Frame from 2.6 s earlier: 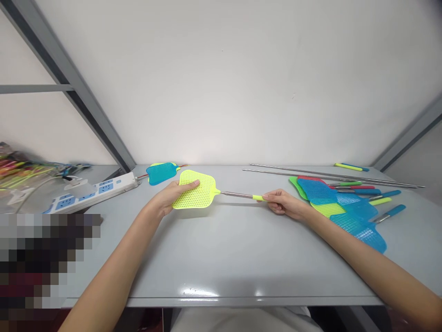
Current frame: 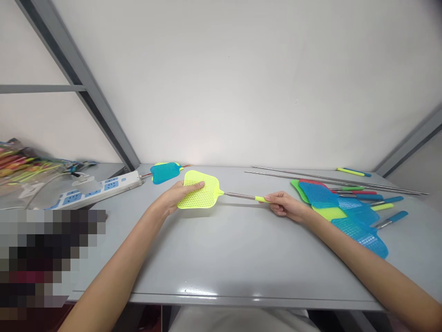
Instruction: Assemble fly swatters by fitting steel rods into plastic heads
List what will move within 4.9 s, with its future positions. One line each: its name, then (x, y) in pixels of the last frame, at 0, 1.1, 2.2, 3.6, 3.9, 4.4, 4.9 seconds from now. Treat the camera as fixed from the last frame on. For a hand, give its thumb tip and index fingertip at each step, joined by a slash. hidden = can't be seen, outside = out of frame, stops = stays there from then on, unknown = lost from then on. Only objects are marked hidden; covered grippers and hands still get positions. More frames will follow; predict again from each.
neon yellow fly swatter: (211, 191) (217, 199) (210, 183) (211, 187) (209, 189) (222, 189) (224, 195)
left hand: (206, 184)/(207, 184) (214, 197)/(215, 193) (166, 156)/(189, 164) (210, 184)/(219, 195) (209, 188)/(221, 196) (221, 188)/(229, 201) (222, 194)/(230, 207)
right hand: (268, 199)/(271, 207) (267, 210)/(266, 222) (261, 210)/(265, 221) (244, 224)/(242, 238) (241, 229)/(237, 241) (243, 228)/(244, 242) (245, 229)/(246, 244)

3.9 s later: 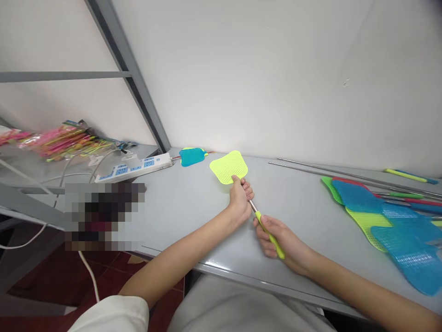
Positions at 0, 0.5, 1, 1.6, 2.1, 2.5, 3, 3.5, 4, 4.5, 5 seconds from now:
neon yellow fly swatter: (233, 173) (246, 176) (247, 181) (248, 184) (242, 186) (245, 182) (236, 175) (233, 176) (233, 178) (236, 178) (242, 180)
left hand: (233, 173)/(244, 183) (244, 175)/(252, 188) (245, 181)/(252, 194) (248, 185)/(254, 198) (243, 186)/(250, 199) (243, 183)/(254, 196) (236, 173)/(244, 184) (234, 176)/(242, 183) (234, 177)/(242, 184) (234, 176)/(244, 188) (242, 180)/(250, 191)
right hand: (262, 216)/(257, 227) (264, 215)/(264, 230) (266, 217)/(266, 232) (268, 218)/(268, 235) (265, 217)/(265, 234) (267, 216)/(262, 231) (266, 218)/(260, 230) (268, 214)/(268, 229) (267, 215)/(266, 230) (268, 215)/(268, 231) (269, 216)/(272, 234)

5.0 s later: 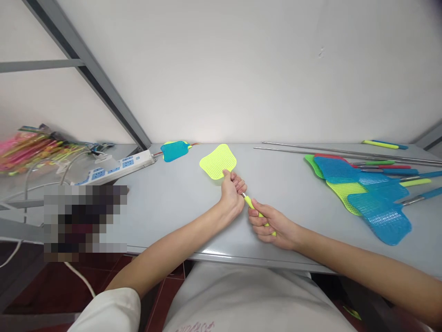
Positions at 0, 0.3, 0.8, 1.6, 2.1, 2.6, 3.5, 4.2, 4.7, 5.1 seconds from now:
right hand: (253, 199)/(257, 216) (254, 202)/(258, 215) (253, 201)/(259, 214) (252, 197)/(256, 210) (251, 198)/(251, 211) (251, 198)/(245, 207) (252, 197)/(251, 210) stops

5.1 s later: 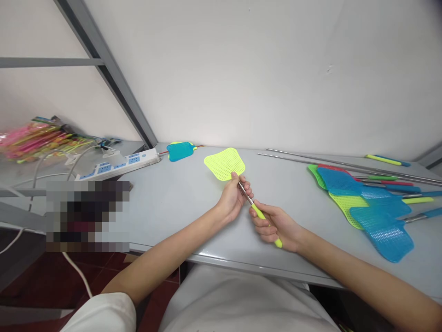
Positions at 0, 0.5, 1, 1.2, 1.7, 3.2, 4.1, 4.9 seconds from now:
left hand: (234, 170)/(244, 181) (243, 175)/(241, 183) (245, 177)/(241, 184) stops

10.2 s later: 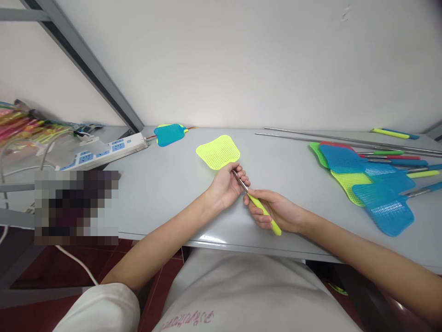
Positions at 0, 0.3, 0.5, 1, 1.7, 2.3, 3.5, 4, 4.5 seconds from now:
left hand: (241, 164)/(237, 170) (241, 164)/(237, 170) (241, 164)/(237, 170) (241, 165)/(238, 170) (231, 158)/(231, 165) (234, 160)/(229, 168) stops

